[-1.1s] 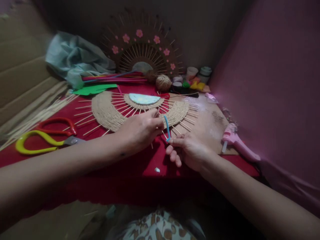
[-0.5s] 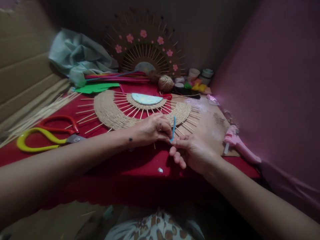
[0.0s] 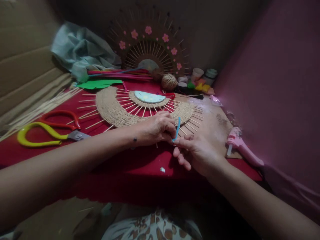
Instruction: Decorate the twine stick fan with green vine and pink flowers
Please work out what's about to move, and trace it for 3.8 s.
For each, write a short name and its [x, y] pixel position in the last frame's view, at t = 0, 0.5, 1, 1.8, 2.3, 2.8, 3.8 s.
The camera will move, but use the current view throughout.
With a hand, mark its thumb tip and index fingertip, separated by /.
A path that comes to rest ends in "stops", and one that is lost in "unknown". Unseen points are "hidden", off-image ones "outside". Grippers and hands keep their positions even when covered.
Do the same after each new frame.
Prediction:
left hand: [176, 140]/[172, 143] [176, 138]/[173, 141] [177, 132]/[176, 136] [180, 133]/[177, 139] [180, 131]/[180, 135] [179, 131]/[179, 136] [177, 133]/[178, 138]
right hand: [172, 142]/[177, 148] [184, 135]/[180, 134] [184, 133]/[179, 135] [181, 138]/[180, 144] [182, 139]/[179, 142] [181, 142]/[178, 148] [181, 134]/[182, 141]

